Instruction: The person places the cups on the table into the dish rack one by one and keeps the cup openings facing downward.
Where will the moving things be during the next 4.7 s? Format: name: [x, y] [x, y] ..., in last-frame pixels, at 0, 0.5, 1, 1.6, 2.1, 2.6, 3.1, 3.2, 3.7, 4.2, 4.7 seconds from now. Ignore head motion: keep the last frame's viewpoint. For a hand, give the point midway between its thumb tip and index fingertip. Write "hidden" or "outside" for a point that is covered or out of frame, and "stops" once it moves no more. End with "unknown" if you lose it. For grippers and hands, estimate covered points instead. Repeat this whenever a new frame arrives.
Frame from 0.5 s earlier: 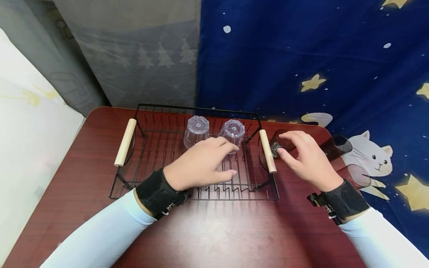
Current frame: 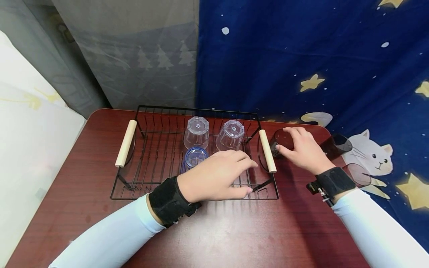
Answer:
smoky faceted glass cup: [281, 144] [278, 142] [278, 142] [278, 141] [283, 139] [291, 133] [285, 133] [279, 136] [255, 147] [242, 153] [238, 156]
left hand: [257, 178] [255, 178] [249, 172] [247, 175] [240, 169] [236, 162] [235, 157] [234, 156] [232, 152] [234, 156] [235, 159]
right hand: [285, 138] [281, 136] [280, 137] [281, 137] [286, 136] [294, 131] [288, 131] [284, 132] [261, 142] [252, 149] [250, 154]

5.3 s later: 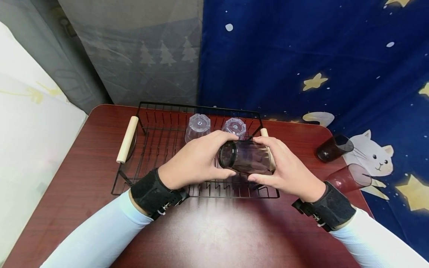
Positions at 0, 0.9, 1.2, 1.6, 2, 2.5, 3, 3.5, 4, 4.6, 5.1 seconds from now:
left hand: [239, 156] [250, 155] [250, 158] [249, 161] [249, 162] [248, 162] [251, 158] [256, 156] [266, 163] [274, 173] [270, 173]
right hand: [255, 159] [253, 160] [262, 152] [265, 153] [265, 153] [262, 154] [266, 153] [270, 151] [291, 150] [324, 154] [345, 162]

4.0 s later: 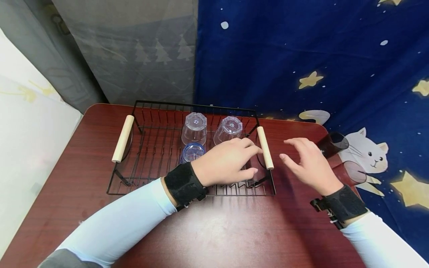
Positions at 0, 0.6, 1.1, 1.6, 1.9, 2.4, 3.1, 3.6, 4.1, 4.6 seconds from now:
pink translucent tumbler: [351, 173] [351, 173] [351, 173] [334, 175] [328, 169] [308, 152] [263, 160] [246, 168] [238, 164] [223, 157]
left hand: [262, 162] [269, 171] [265, 171] [261, 169] [257, 164] [253, 160] [254, 155] [253, 162] [245, 157] [237, 145]
right hand: [287, 148] [320, 152] [341, 160] [340, 165] [336, 160] [320, 142] [277, 150] [259, 160] [260, 156] [248, 157]

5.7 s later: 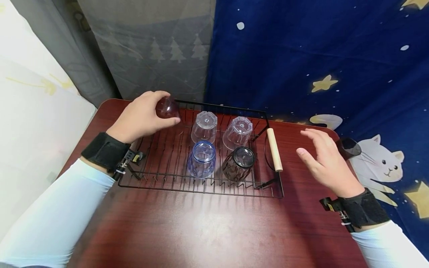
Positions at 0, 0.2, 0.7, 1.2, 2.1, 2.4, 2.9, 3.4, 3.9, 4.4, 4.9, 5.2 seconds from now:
pink translucent tumbler: [169, 114] [170, 119] [171, 121] [166, 123] stops
smooth black tumbler: [349, 148] [349, 148] [349, 148] [349, 148] [349, 148] [349, 148] [349, 148] [349, 148] [332, 152] [333, 153] [329, 153] [327, 146]
left hand: [177, 107] [177, 112] [177, 114] [178, 110] [215, 127] [228, 140] [232, 150] [232, 151] [230, 150] [225, 146] stops
right hand: [302, 140] [303, 145] [300, 148] [297, 151] [287, 147] [297, 140] [323, 135] [339, 136] [342, 139] [342, 142] [335, 145] [328, 140]

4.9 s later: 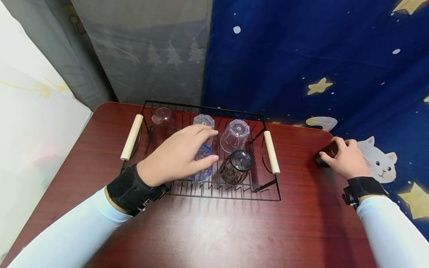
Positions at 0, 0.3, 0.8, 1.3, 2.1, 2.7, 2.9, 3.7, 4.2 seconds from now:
smooth black tumbler: [326, 155] [323, 148] [325, 151] [276, 157] [239, 168] [228, 164] [222, 167] [185, 142] [159, 148]
left hand: [220, 145] [222, 147] [224, 151] [229, 153] [233, 164] [228, 160] [229, 161] [195, 138] [167, 144]
right hand: [331, 146] [324, 141] [302, 135] [271, 151] [247, 170] [248, 169] [239, 171] [247, 160] [249, 159]

